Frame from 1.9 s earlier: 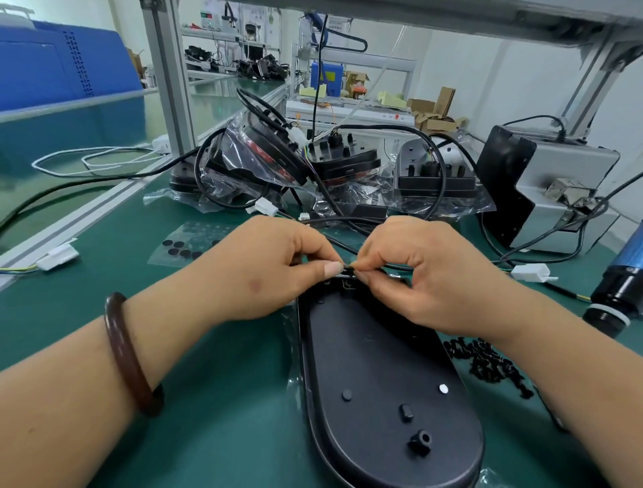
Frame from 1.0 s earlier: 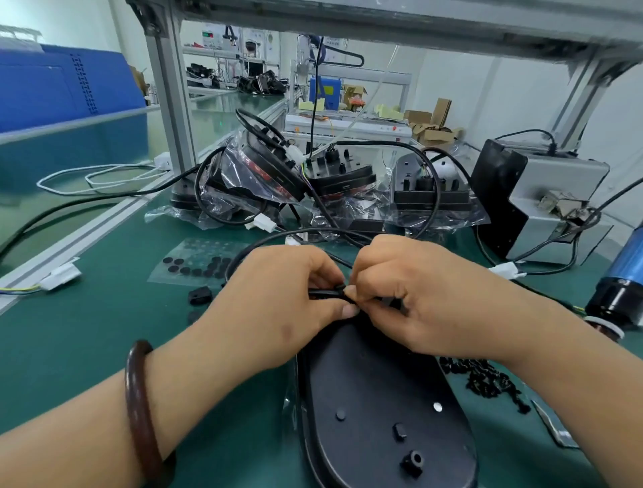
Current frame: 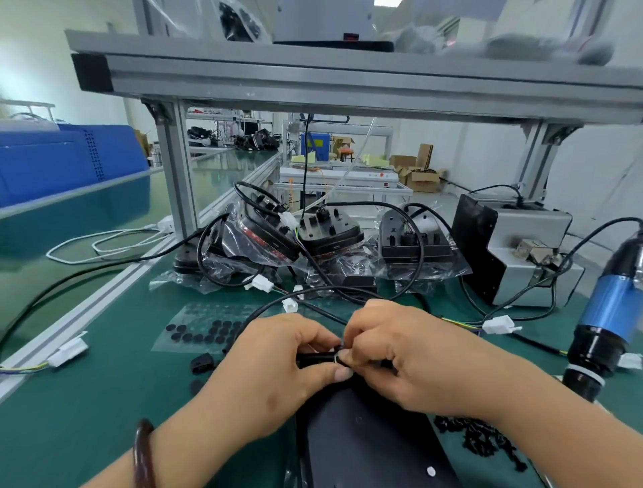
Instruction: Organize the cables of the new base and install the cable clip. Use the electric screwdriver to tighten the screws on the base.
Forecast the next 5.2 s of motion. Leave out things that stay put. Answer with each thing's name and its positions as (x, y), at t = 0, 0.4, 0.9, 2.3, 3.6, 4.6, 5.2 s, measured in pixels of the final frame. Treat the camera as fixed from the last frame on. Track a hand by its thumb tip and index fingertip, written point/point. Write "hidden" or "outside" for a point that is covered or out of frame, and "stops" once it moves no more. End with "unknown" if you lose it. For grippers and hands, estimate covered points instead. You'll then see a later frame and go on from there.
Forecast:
blue and black electric screwdriver: (611, 307) (611, 307) (611, 307) (611, 307) (501, 190) (436, 228) (430, 224)
left hand: (354, 375)/(349, 350) (326, 356)/(345, 350) (332, 344)/(346, 347) (345, 370)/(347, 358) (346, 367)/(346, 346) stops
right hand: (344, 362)/(363, 379) (347, 363)/(362, 377) (346, 363)/(360, 377) (611, 292)/(610, 309) (503, 113)/(480, 152) (432, 191)/(403, 181) (420, 241)/(395, 203)

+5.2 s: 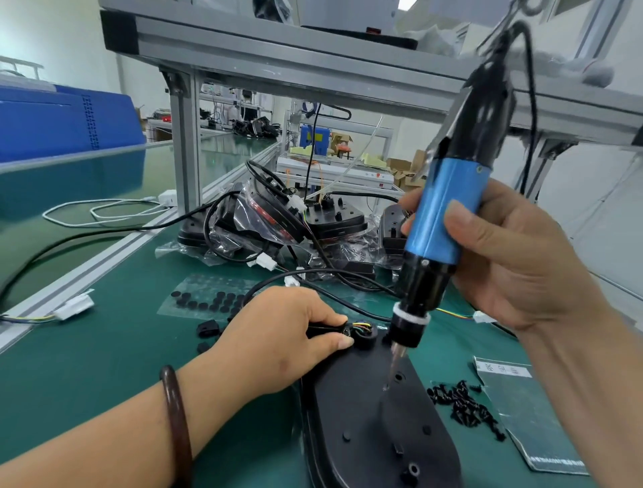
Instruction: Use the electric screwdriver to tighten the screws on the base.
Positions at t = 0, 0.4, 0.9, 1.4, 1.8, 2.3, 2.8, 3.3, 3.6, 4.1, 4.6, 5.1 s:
blue and black electric screwdriver: (450, 206) (472, 198) (444, 192) (442, 198) (418, 192) (415, 183) (425, 192) (411, 175) (392, 184) (508, 96) (519, 95) (519, 96)
left hand: (352, 335)/(349, 317) (354, 336)/(348, 317) (353, 336)/(350, 320) (353, 338)/(350, 318) (353, 336)/(347, 320) (353, 337)/(346, 318) (353, 340)/(346, 321) (353, 338)/(345, 316) (353, 339)/(346, 317) (355, 339)/(347, 321) (354, 340)/(345, 321) (356, 341)/(352, 302)
right hand: (444, 217)/(419, 185) (471, 150)/(452, 157) (395, 167)/(409, 160) (390, 171)/(404, 164) (358, 169)/(372, 155) (344, 176)/(356, 156) (344, 176)/(360, 161) (342, 178)/(345, 148) (329, 175)/(336, 155) (340, 177)/(350, 158) (333, 184)/(345, 168) (349, 182)/(349, 150)

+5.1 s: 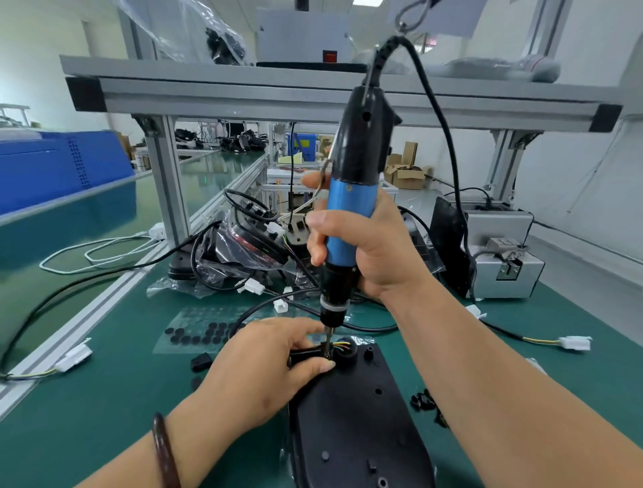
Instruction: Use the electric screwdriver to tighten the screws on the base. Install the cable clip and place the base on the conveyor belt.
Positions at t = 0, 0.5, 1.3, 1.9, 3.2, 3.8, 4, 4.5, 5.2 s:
blue and black electric screwdriver: (350, 213) (373, 214) (485, 226) (505, 278) (561, 291) stops
clear sheet of black dot stickers: (201, 331) (201, 331) (201, 331) (201, 331) (201, 331) (265, 333) (265, 332) (264, 327) (274, 315)
left hand: (336, 360)/(331, 322) (336, 359)/(328, 308) (320, 354)/(335, 341) (325, 350)/(338, 342) (341, 349)/(345, 343) (233, 325)/(224, 301) (242, 343)/(230, 302) (242, 328)/(235, 314) (247, 290)/(234, 271)
right hand: (305, 219)/(302, 189) (332, 213)/(337, 193) (447, 229)/(443, 221) (467, 263)/(477, 269) (439, 281)/(435, 293) (374, 331)/(369, 335) (372, 328)/(367, 336) (363, 308)/(359, 317) (243, 282)/(245, 274)

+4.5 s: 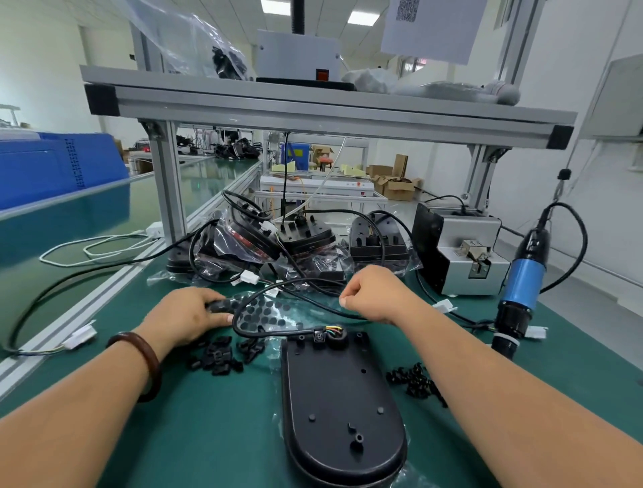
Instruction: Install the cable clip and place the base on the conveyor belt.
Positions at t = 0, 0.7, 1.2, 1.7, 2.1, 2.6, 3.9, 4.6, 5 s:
clear sheet of black dot stickers: (256, 314) (264, 299) (267, 298) (263, 296) (263, 296) (261, 294) (244, 345) stops
left hand: (236, 316)/(229, 304) (242, 279)/(231, 262) (241, 278)/(236, 284) (243, 273)/(224, 292) (244, 271)/(226, 290) (248, 272)/(226, 292) (337, 346)/(360, 328) (330, 361)/(344, 361) (337, 371)/(352, 374)
right hand: (346, 298)/(343, 307) (239, 272)/(240, 266) (243, 272)/(241, 267) (252, 270)/(252, 271) (253, 268)/(252, 261) (256, 270)/(258, 272) (368, 365)/(375, 375) stops

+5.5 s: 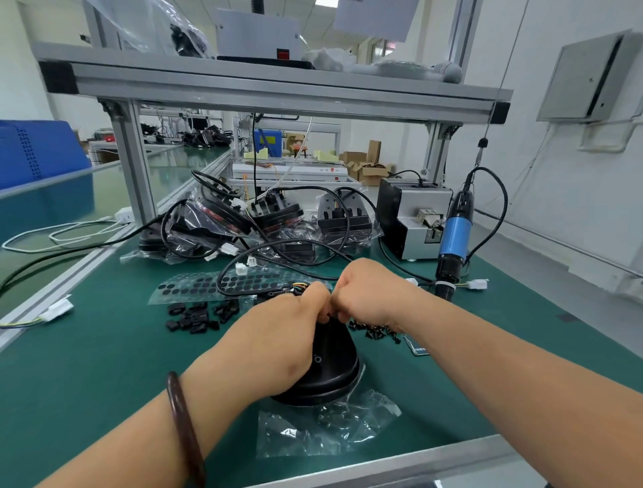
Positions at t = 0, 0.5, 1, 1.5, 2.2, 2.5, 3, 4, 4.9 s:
black oval base with cable: (320, 352) (320, 352) (320, 352) (320, 352) (320, 352) (320, 352) (304, 341) (196, 321) outside
left hand: (304, 320)/(324, 313) (289, 320)/(309, 311) (299, 332)/(317, 322) (184, 251)/(193, 231) (220, 170)/(237, 145) (312, 218)/(327, 204) (259, 278)/(265, 276) (116, 307)/(122, 284) outside
right hand: (339, 303)/(339, 314) (346, 287)/(344, 297) (342, 276)/(341, 283) (341, 244)/(334, 238) (307, 199)/(312, 200) (318, 245)/(341, 249) (346, 302)/(331, 295) (241, 276)/(224, 259) outside

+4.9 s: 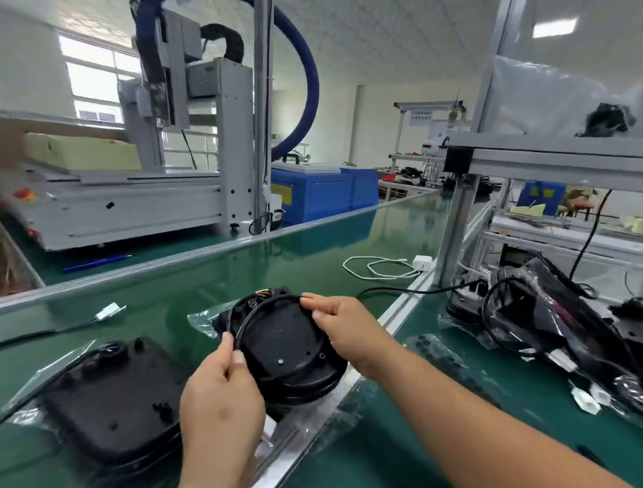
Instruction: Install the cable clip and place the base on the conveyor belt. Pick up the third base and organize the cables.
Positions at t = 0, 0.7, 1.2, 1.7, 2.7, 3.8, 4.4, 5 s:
black oval base with cable: (283, 345) (245, 341) (271, 348) hidden hidden hidden hidden hidden
black oval base with cable: (558, 307) (558, 307) (558, 307) (558, 307) outside outside outside outside
left hand: (234, 347)/(229, 326) (252, 347)/(197, 332) (405, 354)/(347, 291) (600, 291)/(552, 266) outside outside outside outside
right hand: (315, 313)/(298, 303) (274, 328)/(256, 319) (354, 291)/(348, 283) outside/(619, 330) outside outside outside outside

